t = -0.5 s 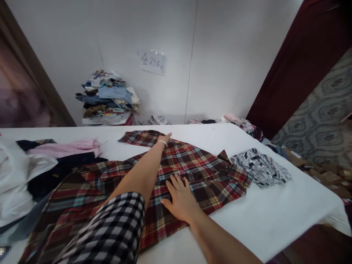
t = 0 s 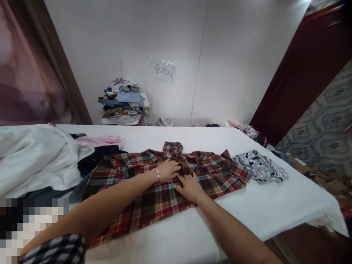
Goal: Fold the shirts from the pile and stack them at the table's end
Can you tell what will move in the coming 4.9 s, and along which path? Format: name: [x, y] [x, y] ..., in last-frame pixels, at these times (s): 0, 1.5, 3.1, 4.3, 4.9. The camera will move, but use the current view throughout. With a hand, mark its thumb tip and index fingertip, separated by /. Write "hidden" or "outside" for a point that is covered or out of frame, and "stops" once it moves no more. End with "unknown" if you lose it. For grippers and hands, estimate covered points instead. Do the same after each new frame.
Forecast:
red and brown plaid shirt: [165, 187] [156, 187] [156, 196] [159, 190] [161, 186]
left hand: [178, 175]/[180, 174] [116, 147]/[121, 146] [104, 202]/[113, 196] [116, 165]/[119, 162] [113, 155]/[118, 152]
right hand: [174, 186]/[175, 176] [233, 117]/[233, 116] [265, 161]/[268, 161] [204, 154]/[201, 155] [197, 149]/[202, 152]

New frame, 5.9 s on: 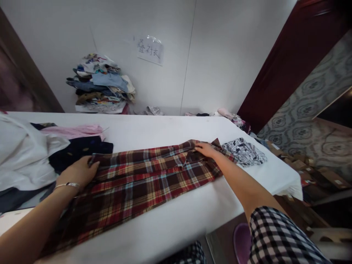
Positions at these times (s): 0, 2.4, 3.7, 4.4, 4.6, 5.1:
red and brown plaid shirt: [151, 182] [162, 176] [152, 198] [152, 198] [154, 203] [160, 199]
left hand: [99, 161]/[91, 160] [114, 183]/[118, 176] [120, 179]/[121, 170] [101, 179]/[101, 175] [79, 191]/[69, 193] [85, 195]/[83, 194]
right hand: [196, 147]/[194, 145] [225, 148]/[224, 149] [186, 149]/[184, 145] [168, 160]/[174, 152] [168, 160]/[173, 151] [165, 161]/[167, 152]

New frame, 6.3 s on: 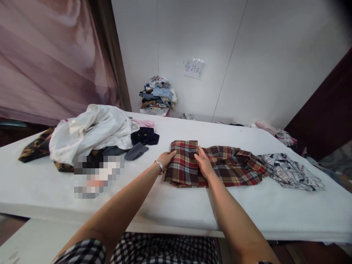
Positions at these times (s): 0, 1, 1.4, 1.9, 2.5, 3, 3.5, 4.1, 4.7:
red and brown plaid shirt: [212, 165] [190, 167] [191, 168] [191, 167] [204, 164] [209, 165] [212, 164] [214, 164] [202, 163]
left hand: [175, 151]/[173, 156] [159, 155]/[157, 155] [160, 156]/[157, 157] [159, 156]/[157, 157] [184, 142]/[180, 140] [186, 151]/[183, 150] [192, 153]/[186, 152] [200, 155]/[192, 150] [184, 156]/[178, 150]
right hand: [195, 154]/[198, 146] [164, 167]/[167, 156] [193, 160]/[197, 155] [210, 155]/[214, 151] [195, 152]/[190, 149] [207, 160]/[208, 154] [217, 163]/[219, 156] [223, 164]/[221, 157] [210, 163]/[208, 156]

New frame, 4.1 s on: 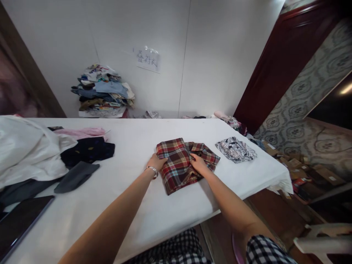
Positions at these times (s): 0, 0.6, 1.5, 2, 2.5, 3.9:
red and brown plaid shirt: [183, 164] [170, 168] [171, 168] [170, 169] [169, 138] [161, 178]
left hand: [169, 157]/[160, 153] [151, 164]/[143, 158] [159, 147]/[153, 140] [174, 148]/[168, 147] unknown
right hand: [191, 160]/[189, 154] [180, 163]/[177, 156] [195, 184]/[196, 180] [189, 171]/[187, 178] [191, 142]/[191, 139] [189, 180]/[189, 170]

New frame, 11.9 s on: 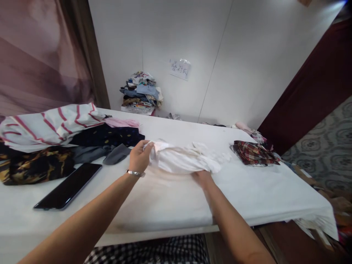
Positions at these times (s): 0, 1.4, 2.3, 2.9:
plain white shirt: [184, 158] [157, 178] [165, 181] [171, 134]
left hand: [152, 145]/[153, 146] [146, 182]/[150, 176] [147, 178]/[149, 179] [141, 103]/[141, 106]
right hand: [190, 169]/[190, 161] [208, 169]/[207, 173] [180, 144]/[181, 146] [205, 106]/[207, 106]

